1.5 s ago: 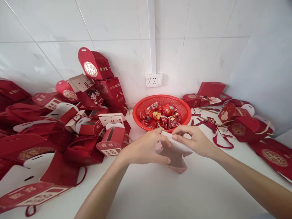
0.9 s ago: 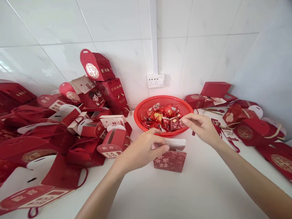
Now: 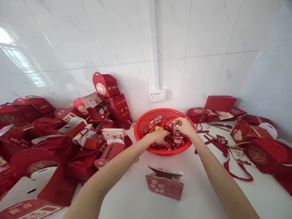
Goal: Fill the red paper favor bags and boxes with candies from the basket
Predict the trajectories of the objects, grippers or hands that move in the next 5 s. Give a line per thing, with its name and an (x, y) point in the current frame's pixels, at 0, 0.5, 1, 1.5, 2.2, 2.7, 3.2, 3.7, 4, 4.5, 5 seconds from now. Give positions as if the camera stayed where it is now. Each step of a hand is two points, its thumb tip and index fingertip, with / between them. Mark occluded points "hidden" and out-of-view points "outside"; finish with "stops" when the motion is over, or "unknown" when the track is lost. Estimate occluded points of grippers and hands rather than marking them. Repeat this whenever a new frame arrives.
bunch of wrapped candies with square snack packet: (177, 128) (177, 126) (175, 124) (172, 120) (169, 124) (176, 116) (183, 115) stops
left hand: (169, 148)/(170, 141) (166, 129)/(165, 133) (163, 120)/(161, 130) (167, 125)/(168, 125) (162, 116)/(167, 119) (168, 122)/(170, 120) (178, 138)/(181, 131) (165, 140)/(162, 134) (170, 128)/(165, 126) (172, 125)/(169, 123) (173, 137)/(178, 136)
right hand: (176, 128)/(173, 123) (175, 123)/(175, 116) (174, 120)/(176, 115) (174, 124)/(181, 122) (171, 124)/(173, 120) (175, 117)/(177, 113) (181, 115)/(184, 113) (182, 115)/(184, 113) (182, 114)/(184, 112) (178, 116)/(182, 113) (180, 116)/(183, 113)

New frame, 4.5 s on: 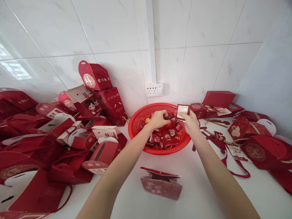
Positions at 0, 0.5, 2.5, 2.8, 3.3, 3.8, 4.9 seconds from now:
left hand: (169, 122)/(167, 119) (170, 134)/(175, 133) (165, 124)/(166, 120) (164, 116)/(164, 110) (172, 113)/(172, 109) (174, 118)/(174, 109) (174, 136)/(177, 138)

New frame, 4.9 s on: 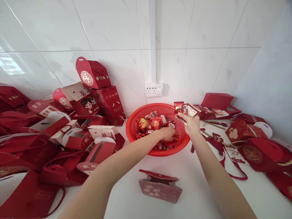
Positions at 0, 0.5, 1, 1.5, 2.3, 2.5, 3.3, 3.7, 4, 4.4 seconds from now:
bunch of wrapped candies with square snack packet: (187, 111) (186, 110) (176, 116) (176, 121) (179, 122) (180, 122) (176, 124) (185, 122) (180, 125) (180, 125)
orange-red wrapped candy: hidden (169, 115) (151, 122) (148, 123) (148, 127) (148, 127) (148, 119) (152, 126) (152, 132) (152, 132)
left hand: (173, 138)/(176, 139) (167, 117)/(171, 116) (151, 120)/(149, 114) (151, 128)/(148, 117) (143, 125)/(141, 121) (143, 126)/(141, 122) (147, 125)/(150, 120) (145, 127)/(153, 124) (147, 132)/(155, 127) (145, 131)/(148, 119)
right hand: (177, 113)/(183, 109) (176, 113)/(182, 109) (170, 117)/(165, 112) (168, 127)/(164, 118) (168, 130)/(166, 121) (170, 130)/(167, 122) (168, 129)/(163, 120) (177, 128)/(172, 122) (173, 132)/(168, 123) (171, 132)/(166, 120)

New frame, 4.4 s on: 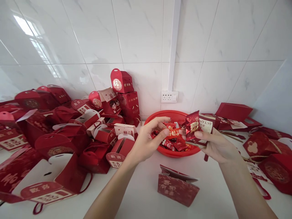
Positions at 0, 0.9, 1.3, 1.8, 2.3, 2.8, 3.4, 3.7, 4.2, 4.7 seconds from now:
red floral paper favor bag: (178, 187) (176, 167) (177, 170) (181, 176) (181, 176) (180, 171) stops
bunch of wrapped candies with square snack packet: (199, 128) (210, 131) (204, 135) (194, 141) (194, 140) (195, 136) (181, 157) (181, 162) hidden hidden
left hand: (169, 130)/(170, 121) (166, 153)/(174, 155) (172, 147)/(178, 152) (174, 169)/(182, 156) (172, 168)/(185, 155) (170, 165)/(184, 151) (171, 164)/(181, 152) (168, 163)/(182, 151) (168, 165)/(181, 150) (171, 170)/(183, 152)
right hand: (192, 132)/(186, 123) (204, 141)/(197, 132) (199, 147)/(188, 132) (190, 152)/(184, 145) (186, 147)/(183, 144) (186, 137)/(185, 136) (182, 160)/(181, 162) (182, 166)/(182, 167) (185, 168)/(181, 171) (184, 186)/(183, 173)

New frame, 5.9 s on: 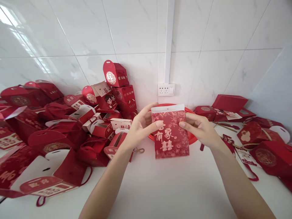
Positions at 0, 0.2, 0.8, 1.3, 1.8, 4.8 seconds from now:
red floral paper favor bag: (171, 133) (169, 132) (174, 138) (172, 133) (173, 143) hidden
left hand: (163, 121)/(159, 103) (166, 125)/(161, 108) (169, 127)/(165, 112) (171, 132)/(170, 119) (165, 123)/(168, 117) unknown
right hand: (180, 123)/(173, 121) (179, 126)/(173, 119) (179, 128)/(173, 121) (177, 127)/(174, 118) (178, 124)/(172, 114) outside

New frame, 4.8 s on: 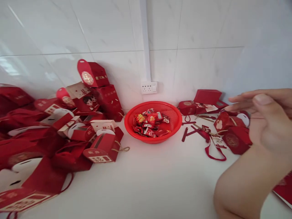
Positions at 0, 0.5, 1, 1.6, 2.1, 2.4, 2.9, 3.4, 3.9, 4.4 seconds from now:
plain red favor bag with window: (208, 97) (208, 97) (208, 97) (208, 97) (206, 95) (209, 86) (213, 191) (161, 167) (157, 159) (152, 158)
right hand: (253, 95)/(250, 95) outside/(291, 85) (252, 88)/(257, 83) (193, 97)/(195, 90) (196, 91)/(196, 94) (217, 82)/(218, 85) (212, 162)/(214, 163) (174, 145)/(176, 150) (163, 141)/(165, 149) (186, 130)/(184, 134)

